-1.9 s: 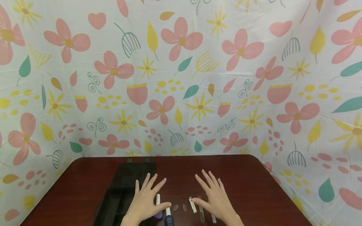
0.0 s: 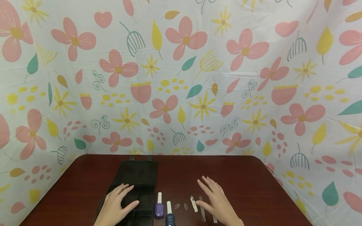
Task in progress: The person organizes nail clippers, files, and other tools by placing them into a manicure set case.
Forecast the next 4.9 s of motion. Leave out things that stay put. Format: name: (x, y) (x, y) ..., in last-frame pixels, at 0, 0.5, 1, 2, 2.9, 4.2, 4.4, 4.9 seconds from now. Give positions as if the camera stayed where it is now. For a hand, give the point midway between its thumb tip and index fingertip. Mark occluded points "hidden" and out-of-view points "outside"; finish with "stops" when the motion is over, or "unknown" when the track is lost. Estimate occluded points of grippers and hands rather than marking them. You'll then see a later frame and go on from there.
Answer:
left hand: (142, 193) (130, 195) (115, 200) (109, 209) stops
right hand: (202, 190) (203, 191) (203, 192) (203, 192) (206, 196) (220, 206) stops

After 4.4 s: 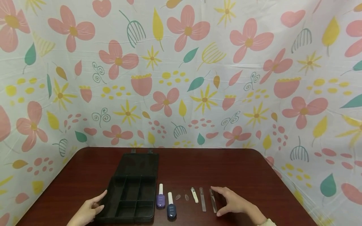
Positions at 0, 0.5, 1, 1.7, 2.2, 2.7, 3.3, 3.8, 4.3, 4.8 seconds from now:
clear glass nail file: (213, 201) (213, 201) (214, 200) (215, 199) (214, 197) (212, 191) (202, 190) (193, 190) (186, 185) (180, 184)
right hand: (219, 199) (217, 199) (216, 199) (216, 193) (217, 191) (218, 184) (209, 182) (201, 183) (194, 179) (188, 177)

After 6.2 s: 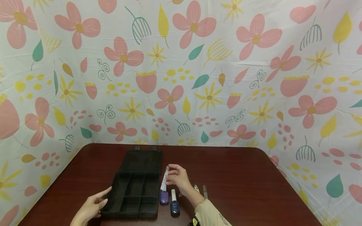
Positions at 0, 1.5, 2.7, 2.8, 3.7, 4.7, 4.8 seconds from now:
clear glass nail file: (165, 178) (149, 185) (147, 186) (147, 186) (148, 189) stops
right hand: (173, 171) (156, 178) (154, 182) (154, 182) (158, 178) (176, 177) (178, 177)

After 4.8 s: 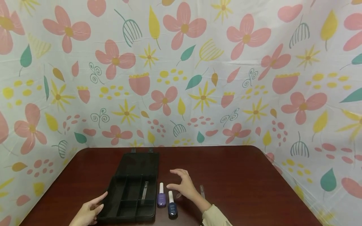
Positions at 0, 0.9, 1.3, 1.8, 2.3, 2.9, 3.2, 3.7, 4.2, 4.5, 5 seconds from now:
right hand: (174, 178) (186, 183) (190, 184) (197, 187) (203, 191) (206, 195) (206, 196) (207, 195) (207, 193) (208, 190) (209, 188)

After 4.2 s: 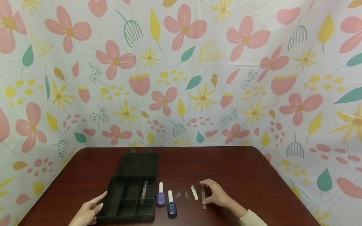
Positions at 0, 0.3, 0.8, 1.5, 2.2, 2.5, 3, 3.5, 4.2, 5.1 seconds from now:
clear glass nail file: (204, 196) (205, 197) (204, 196) (198, 190) (187, 188) (185, 188) (181, 187) (174, 183) (163, 180) (152, 188)
right hand: (206, 192) (208, 190) (208, 188) (205, 182) (195, 178) (193, 178) (189, 177) (182, 174) (171, 170) (162, 175)

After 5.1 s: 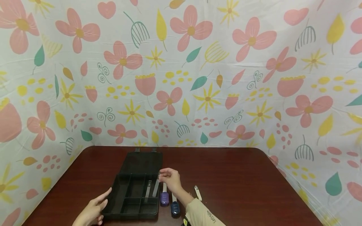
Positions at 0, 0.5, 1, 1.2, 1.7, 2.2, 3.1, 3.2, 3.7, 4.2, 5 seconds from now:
right hand: (166, 175) (161, 179) (161, 180) (161, 181) (167, 179) (174, 179) (188, 182) (189, 183) (194, 188) (199, 192) (201, 193)

